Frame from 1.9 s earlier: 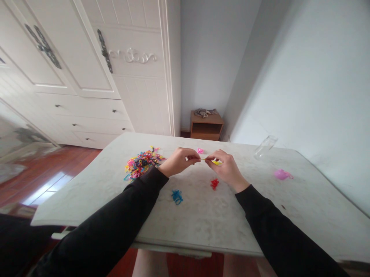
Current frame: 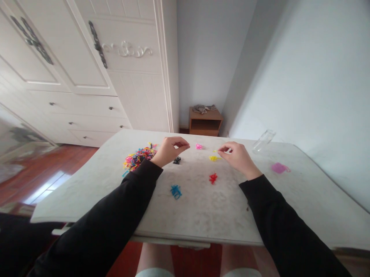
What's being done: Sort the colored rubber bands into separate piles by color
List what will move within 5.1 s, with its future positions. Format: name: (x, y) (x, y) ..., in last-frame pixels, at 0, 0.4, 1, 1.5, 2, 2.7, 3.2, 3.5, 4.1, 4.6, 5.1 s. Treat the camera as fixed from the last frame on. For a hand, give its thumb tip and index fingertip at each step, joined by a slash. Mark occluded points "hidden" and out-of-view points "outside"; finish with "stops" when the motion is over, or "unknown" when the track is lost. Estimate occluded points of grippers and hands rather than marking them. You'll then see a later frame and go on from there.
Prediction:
left hand: (190, 146)/(188, 148) (192, 148)/(190, 148) (194, 151)/(190, 150) (195, 152)/(191, 150) (202, 162)/(200, 154) (200, 162)/(201, 151) (201, 164)/(201, 156) (201, 162)/(199, 159) (200, 157)/(199, 158) stops
right hand: (220, 151)/(219, 153) (225, 155)/(224, 157) (221, 160)/(220, 161) (218, 157)/(217, 157) (201, 163)/(197, 157) (203, 161)/(201, 164) (203, 160)/(202, 162) (203, 160)/(201, 161) (202, 160)/(201, 160) (205, 158)/(203, 161) (205, 159)/(204, 163)

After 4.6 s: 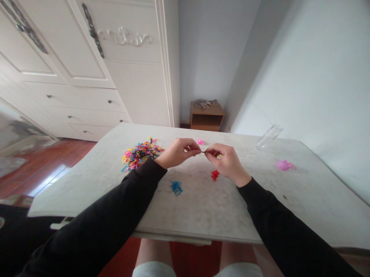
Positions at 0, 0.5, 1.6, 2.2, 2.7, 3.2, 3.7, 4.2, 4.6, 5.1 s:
black rubber band: (203, 152) (203, 152) (185, 145) (176, 151) hidden hidden hidden hidden hidden hidden
yellow rubber band: hidden hidden hidden hidden hidden hidden hidden (180, 148) (197, 157) (198, 159)
left hand: (201, 152)/(199, 153) (200, 151)/(199, 153) (184, 145)/(182, 146) (174, 149)/(176, 150) (168, 142)/(168, 142) (159, 150)/(160, 149) (159, 143)/(161, 145) (181, 149)/(177, 147) (198, 163)/(195, 154) (198, 162)/(196, 155)
right hand: (207, 154)/(204, 157) (207, 154)/(206, 159) (209, 153)/(211, 160) (207, 156)/(208, 162) (208, 156)/(209, 162) (208, 155)/(210, 162) (208, 155)/(209, 162) (206, 157)/(207, 163) (200, 159)/(195, 151) (201, 158)/(200, 162)

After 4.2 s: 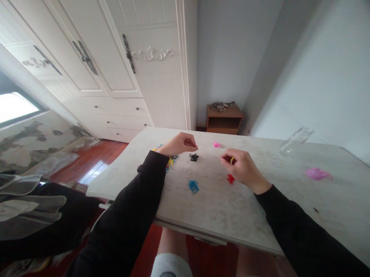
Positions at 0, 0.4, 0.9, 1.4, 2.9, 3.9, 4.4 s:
yellow rubber band: (197, 149) (213, 159) (214, 160) (216, 157) (215, 156) (214, 154) (220, 152)
left hand: (198, 151)/(194, 148) (215, 164)/(211, 156) (214, 163)/(212, 156) (215, 160)/(216, 154) (217, 157)/(213, 157) (209, 153)/(207, 154) (213, 155)/(210, 156)
right hand: (222, 159)/(223, 165) (216, 160)/(211, 153) (217, 160)/(216, 163) (219, 157)/(218, 160) (214, 160)/(213, 153) (220, 157)/(222, 161) (223, 152)/(225, 156)

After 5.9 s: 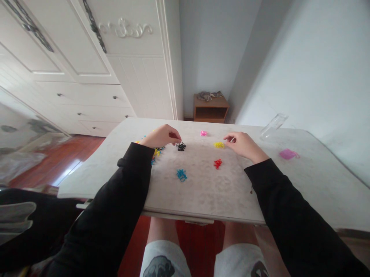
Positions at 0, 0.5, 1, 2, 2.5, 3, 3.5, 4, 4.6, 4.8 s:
red rubber band: hidden hidden hidden (190, 136) (202, 149) (202, 146) stops
left hand: (182, 144)/(180, 143) (174, 134)/(172, 136) (163, 140)/(167, 140) (191, 139)/(186, 133) (203, 151)/(201, 144) (203, 148)/(199, 142) (202, 147)/(200, 141) (202, 151)/(201, 147) (201, 148)/(198, 148) (201, 148)/(199, 148)
right hand: (226, 142)/(223, 141) (224, 143)/(223, 144) (223, 143)/(222, 145) (216, 141)/(216, 145) (204, 149)/(202, 151) (205, 148)/(204, 149) (206, 146)/(206, 150) stops

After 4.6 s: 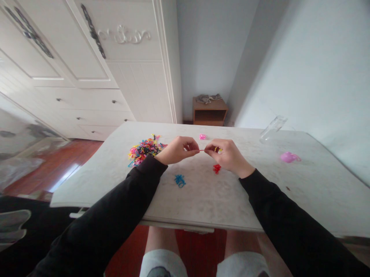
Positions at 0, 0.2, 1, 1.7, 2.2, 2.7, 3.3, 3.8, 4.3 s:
red rubber band: (202, 150) (203, 150) (206, 148) (221, 167) (225, 167) stops
left hand: (200, 152)/(197, 152) (200, 152)/(197, 153) (198, 149)/(196, 151) (192, 144)/(191, 148) (178, 136)/(180, 139) (157, 138)/(159, 138) (152, 135)/(157, 134) (153, 135)/(156, 136) (157, 139)/(159, 138)
right hand: (206, 151)/(206, 154) (207, 150)/(207, 154) (210, 146)/(210, 149) (222, 168)/(221, 169) (218, 155)/(221, 158) (218, 152)/(219, 156) (217, 154)/(218, 158) stops

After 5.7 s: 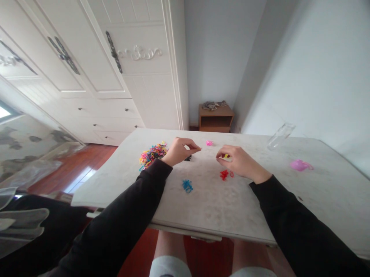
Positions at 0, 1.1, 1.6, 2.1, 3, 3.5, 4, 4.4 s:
pink rubber band: (201, 149) (215, 146) (212, 144) (210, 143) hidden hidden hidden hidden
right hand: (219, 159)/(217, 161) (217, 149)/(217, 151) (216, 147)/(212, 148) (213, 151)/(207, 143) (207, 151)/(207, 154) (208, 151)/(208, 154) (209, 149)/(210, 154) (213, 147)/(213, 151)

